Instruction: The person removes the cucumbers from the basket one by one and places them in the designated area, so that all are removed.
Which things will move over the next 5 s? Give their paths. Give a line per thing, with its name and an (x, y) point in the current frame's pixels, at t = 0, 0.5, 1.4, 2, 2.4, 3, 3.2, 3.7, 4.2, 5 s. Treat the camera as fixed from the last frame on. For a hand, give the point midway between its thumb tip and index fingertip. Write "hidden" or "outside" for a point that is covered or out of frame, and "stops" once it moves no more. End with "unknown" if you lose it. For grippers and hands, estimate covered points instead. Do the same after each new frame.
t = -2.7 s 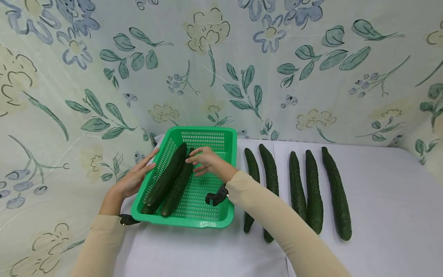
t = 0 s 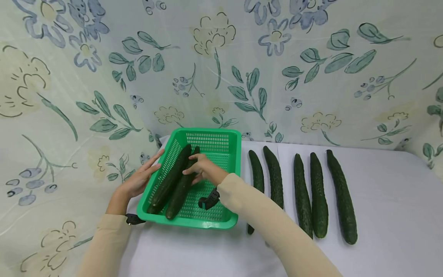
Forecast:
large dark green cucumber: (183, 187) (187, 184) (210, 177) (232, 178) (252, 178) (282, 178) (290, 178) (309, 180) (324, 183) (352, 191)
right hand: (188, 166) (193, 163) (212, 151) (233, 148) (253, 148) (282, 148) (290, 149) (309, 153) (325, 156) (352, 165)

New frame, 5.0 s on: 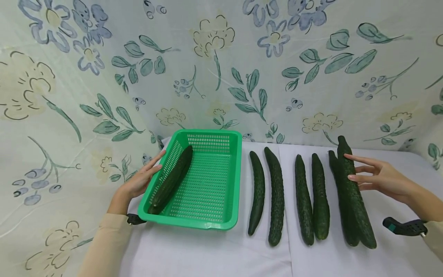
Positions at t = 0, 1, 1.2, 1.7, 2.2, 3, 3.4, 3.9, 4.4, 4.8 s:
large dark green cucumber: (353, 192) (370, 201) (370, 202) (368, 202) stops
right hand: (353, 165) (368, 173) (368, 174) (363, 176) (364, 177) (367, 169) (352, 161) (318, 151) (289, 148) (275, 147)

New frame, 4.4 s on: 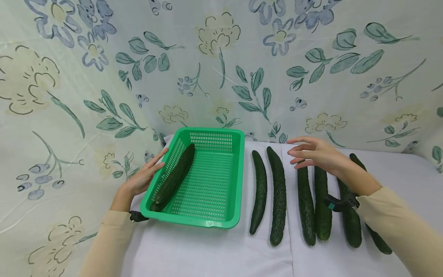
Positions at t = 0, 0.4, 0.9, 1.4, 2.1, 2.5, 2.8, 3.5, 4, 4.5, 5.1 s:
right hand: (293, 148) (279, 146) (258, 139) (231, 140) (201, 145) (190, 151) (185, 153) (181, 157) (182, 157) (183, 155) (185, 151)

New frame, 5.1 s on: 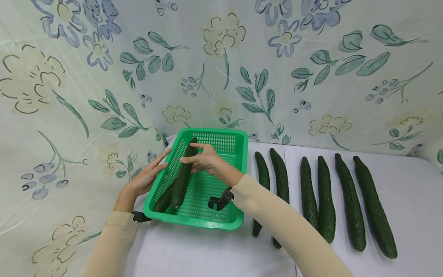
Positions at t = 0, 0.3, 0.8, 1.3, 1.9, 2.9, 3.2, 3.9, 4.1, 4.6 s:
dark green cucumber: (185, 172) (191, 169) (208, 172) (226, 175) (251, 182) (285, 192) (295, 193) (322, 193) (329, 194) (346, 197)
right hand: (188, 151) (195, 147) (211, 147) (228, 148) (251, 155) (284, 165) (295, 166) (325, 166) (332, 167) (348, 169)

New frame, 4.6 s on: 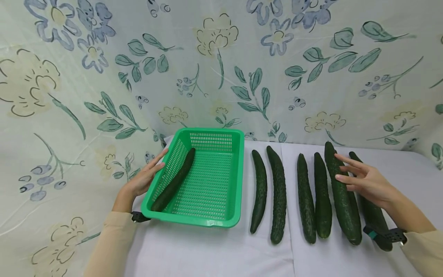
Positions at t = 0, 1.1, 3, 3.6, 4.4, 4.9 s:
dark green cucumber: (341, 192) (380, 195) (391, 204) (389, 203) (394, 205) (392, 205)
right hand: (342, 165) (384, 168) (392, 178) (391, 180) (396, 181) (401, 173)

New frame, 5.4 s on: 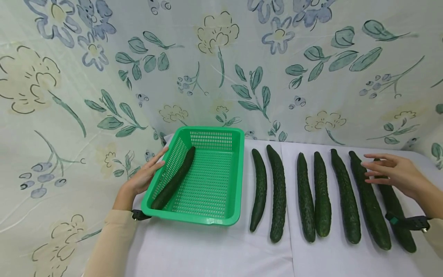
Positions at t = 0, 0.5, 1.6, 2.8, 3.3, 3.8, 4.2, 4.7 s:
right hand: (366, 160) (338, 153) (281, 144) (205, 148) (192, 154) (189, 157) (187, 160) (183, 163)

